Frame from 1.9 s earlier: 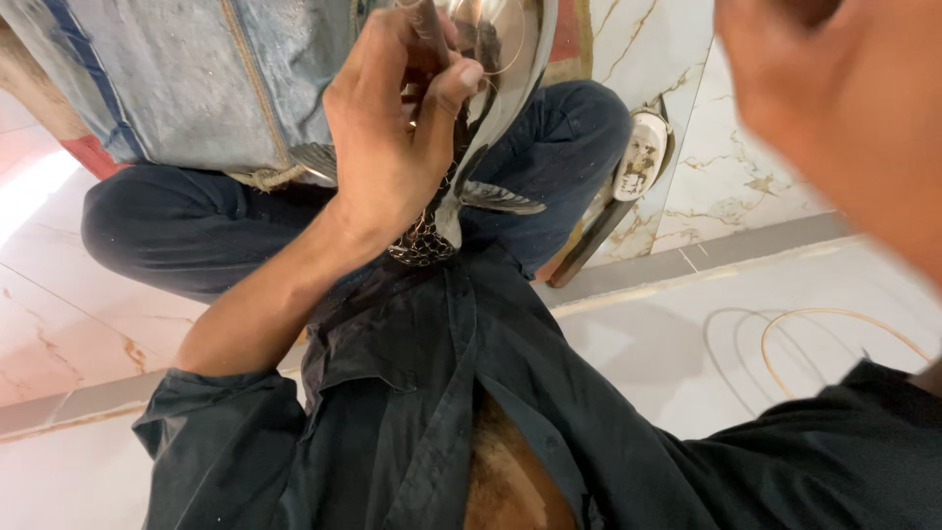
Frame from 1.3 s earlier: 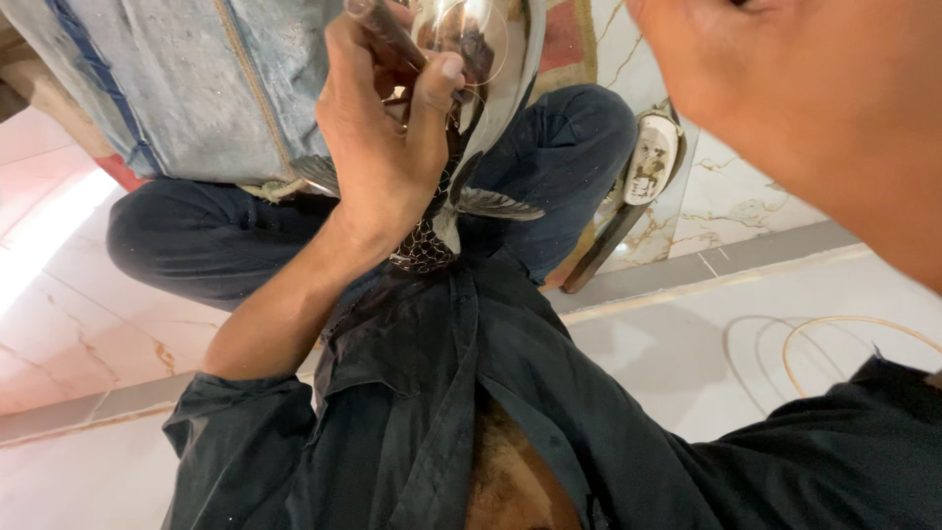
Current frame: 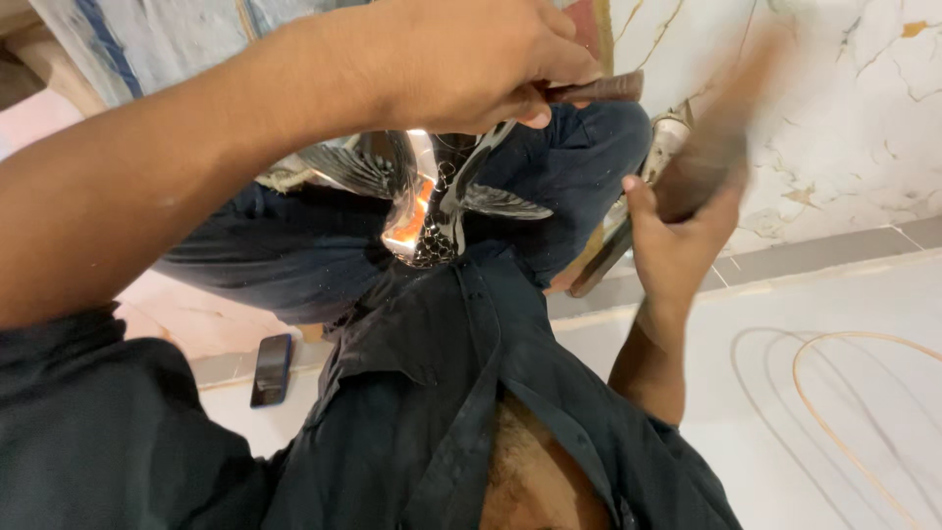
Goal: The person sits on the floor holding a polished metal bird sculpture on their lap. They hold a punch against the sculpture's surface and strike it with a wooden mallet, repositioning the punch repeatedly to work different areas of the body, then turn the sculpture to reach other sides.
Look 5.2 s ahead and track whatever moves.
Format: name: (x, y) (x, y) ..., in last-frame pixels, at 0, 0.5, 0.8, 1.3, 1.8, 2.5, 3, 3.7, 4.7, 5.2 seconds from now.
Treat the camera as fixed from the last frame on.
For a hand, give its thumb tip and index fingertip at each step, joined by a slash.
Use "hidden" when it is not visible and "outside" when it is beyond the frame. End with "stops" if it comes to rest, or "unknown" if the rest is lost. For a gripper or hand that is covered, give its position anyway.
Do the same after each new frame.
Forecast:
small metal punch: (589, 91) (575, 24) (566, 86) (554, 101) (415, 59) (426, 65) (434, 69) (560, 96) (606, 51) (583, 74)
wooden mallet stick with orange-brown tip: (721, 125) (747, 152) (639, 128) (680, 133) (788, 87) (669, 75) (789, 78) (749, 137) (626, 149) (736, 145)
left hand: (554, 124)/(562, 83) (543, 92)/(537, 73) (528, 125)/(578, 80) (522, 130)/(566, 81) (452, 80)/(429, 61) (457, 80)/(419, 71) (459, 81)/(432, 82) (526, 126)/(571, 82) (564, 96)/(615, 40) (541, 98)/(598, 70)
right hand: (646, 180)/(770, 139) (613, 196)/(705, 161) (615, 180)/(680, 124) (654, 192)/(761, 162) (743, 146)/(783, 61) (744, 147)/(777, 90) (754, 141)/(790, 99) (669, 172)/(811, 119) (588, 200)/(660, 166) (658, 166)/(779, 154)

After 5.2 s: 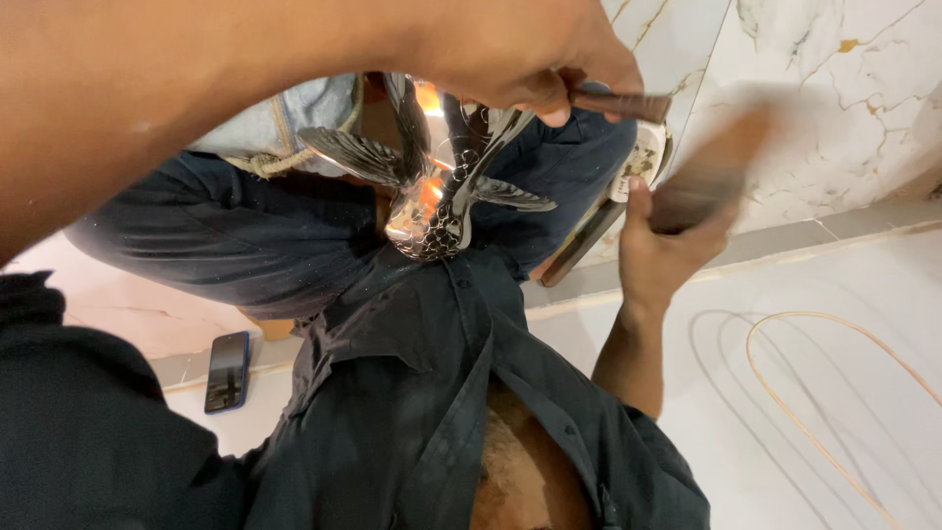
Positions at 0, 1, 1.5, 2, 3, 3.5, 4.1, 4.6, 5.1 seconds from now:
small metal punch: (611, 103) (434, 39) (454, 52) (480, 39) (608, 64) (591, 119) (597, 350) outside outside
wooden mallet stick with orange-brown tip: (714, 169) (697, 28) (668, 57) (726, 44) (769, 132) (656, 171) (665, 214) (637, 235) (636, 234)
left hand: (572, 121)/(623, 100) (474, 49)/(446, 37) (501, 70)/(457, 38) (522, 56)/(496, 45) (573, 103)/(615, 58) (565, 132)/(554, 113) (239, 91)/(244, 104) outside outside
right hand: (647, 182)/(748, 180) (778, 146)/(852, 58) (759, 156)/(824, 90) (759, 143)/(817, 90) (683, 154)/(780, 102) (600, 185)/(677, 177) (638, 196)/(700, 190) (625, 207)/(665, 200) (664, 198)/(702, 203)

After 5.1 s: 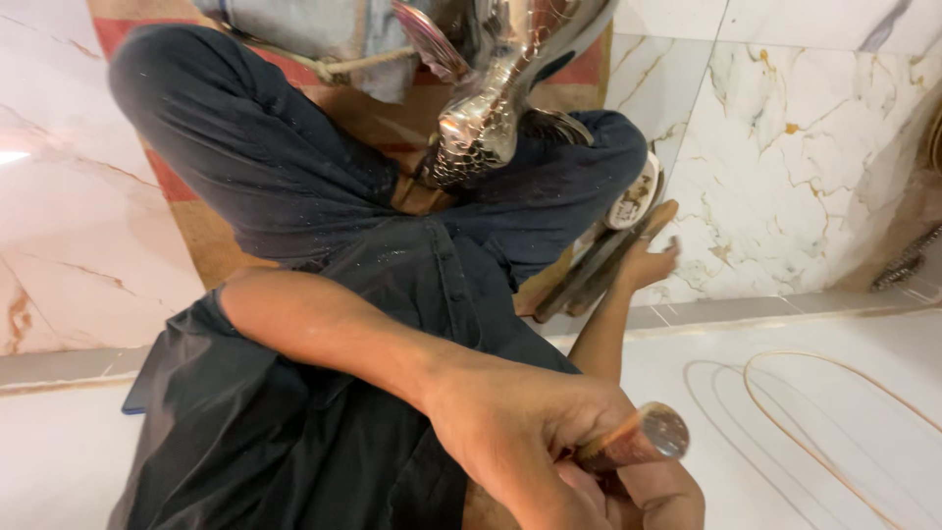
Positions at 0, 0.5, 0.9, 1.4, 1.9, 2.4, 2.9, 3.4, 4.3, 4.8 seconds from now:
polished metal bird sculpture: (515, 52) (515, 52) (515, 52) (515, 52) (509, 73) (528, 21) (535, 3) outside (462, 95) (426, 89)
small metal punch: (626, 445) (501, 477) (512, 496) (551, 513) (533, 510) (351, 57) outside (372, 21) (327, 142) (299, 107)
left hand: outside outside/(588, 509) outside outside/(610, 494) outside/(617, 518) (392, 39)/(390, 45) (421, 12)/(413, 25) (408, 43)/(404, 5) (364, 143)/(364, 87) (331, 105)/(332, 69)
right hand: (655, 217)/(689, 227) (598, 119)/(627, 86) (535, 110)/(563, 80) (528, 116)/(560, 81) (533, 131)/(551, 108) (529, 124)/(534, 104) (529, 121)/(526, 104) (534, 118)/(527, 106) (477, 188)/(469, 187) (449, 184)/(442, 173)

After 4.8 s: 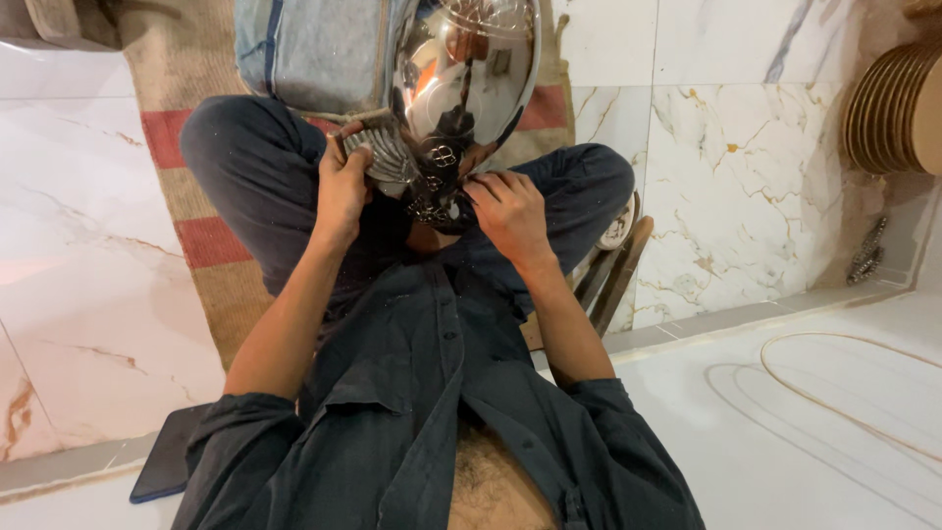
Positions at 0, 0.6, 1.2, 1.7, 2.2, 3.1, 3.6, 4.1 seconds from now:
polished metal bird sculpture: (464, 88) (445, 93) (445, 93) (445, 93) (418, 97) (385, 126) (259, 102) (259, 102)
small metal punch: (339, 147) (267, 98) hidden hidden hidden hidden hidden hidden
dark wooden mallet stick: (593, 284) (593, 284) (575, 290) (708, 250) (547, 137) (548, 201) hidden hidden
left hand: (367, 141)/(365, 115) (295, 120)/(284, 84) (432, 54)/(425, 54) unknown
right hand: (474, 196)/(468, 184) (647, 219)/(682, 206) (563, 271)/(590, 274) (655, 252)/(749, 258) (522, 165)/(553, 132) (491, 218)/(532, 198) (517, 251)/(549, 236) (557, 272)/(599, 265)

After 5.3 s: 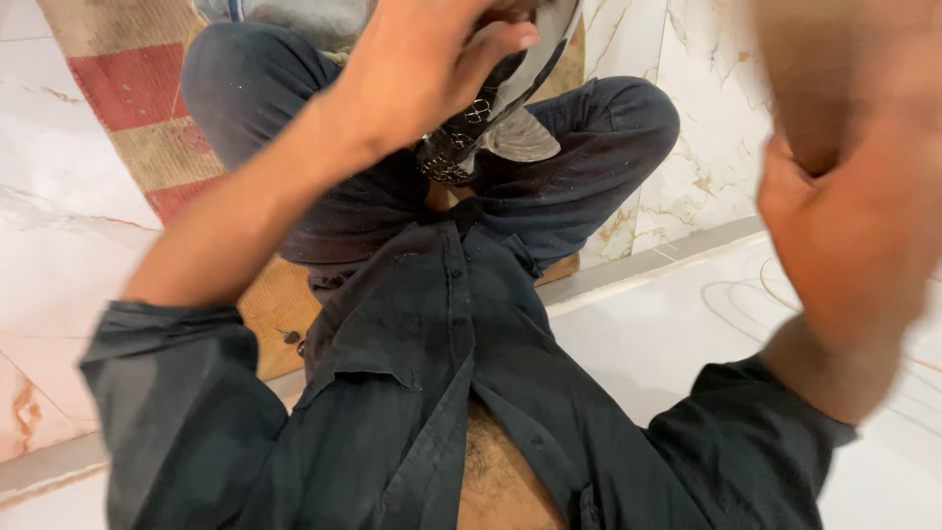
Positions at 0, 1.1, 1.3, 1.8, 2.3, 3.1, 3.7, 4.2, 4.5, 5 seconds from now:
polished metal bird sculpture: (500, 88) (500, 88) (500, 88) (500, 88) (500, 88) (481, 60) (485, 27) (461, 62) stops
small metal punch: hidden outside (635, 38) (629, 7) hidden hidden hidden outside outside outside
wooden mallet stick with orange-brown tip: (810, 81) (626, 59) (697, 51) (780, 76) (635, 20) (585, 175) (666, 44) (670, 88) (676, 92) (684, 24)
left hand: (525, 35)/(517, 6) (591, 36)/(594, 12) (587, 48)/(612, 24) (595, 40)/(609, 29) unknown
right hand: (812, 152)/(849, 51) (622, 164)/(714, 85) (646, 151)/(747, 105) (707, 134)/(870, 90) (635, 83)/outside (487, 120)/(541, 57) (501, 132)/(561, 62) (556, 156)/(612, 103) (636, 158)/(738, 92) (737, 108)/(820, 10)

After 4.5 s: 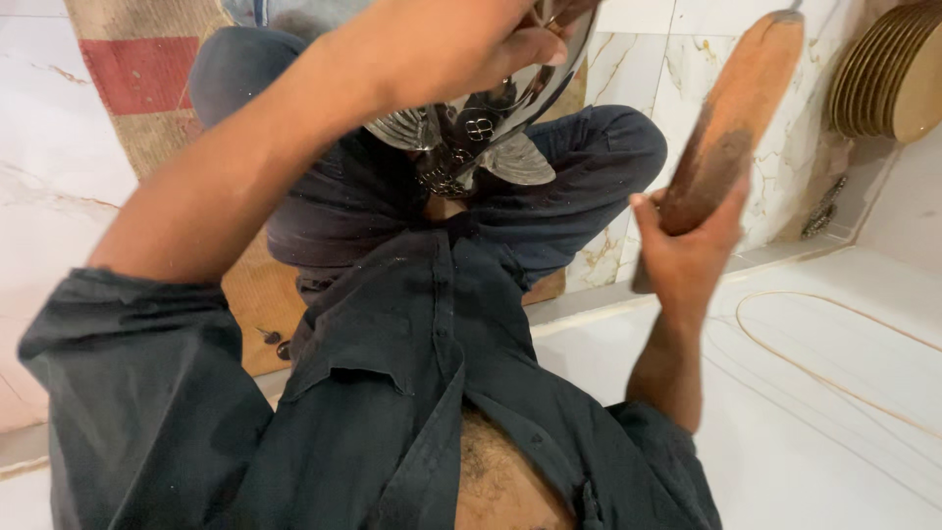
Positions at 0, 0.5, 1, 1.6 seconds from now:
small metal punch: (567, 15) (598, 26) hidden hidden
wooden mallet stick with orange-brown tip: (721, 147) (762, 93) (882, 70) hidden
left hand: (549, 53)/(544, 25) (559, 59)/(568, 28) unknown
right hand: (639, 198)/(740, 147) (742, 162)/(829, 84) (835, 120)/(836, 76) (804, 140)/(820, 97)

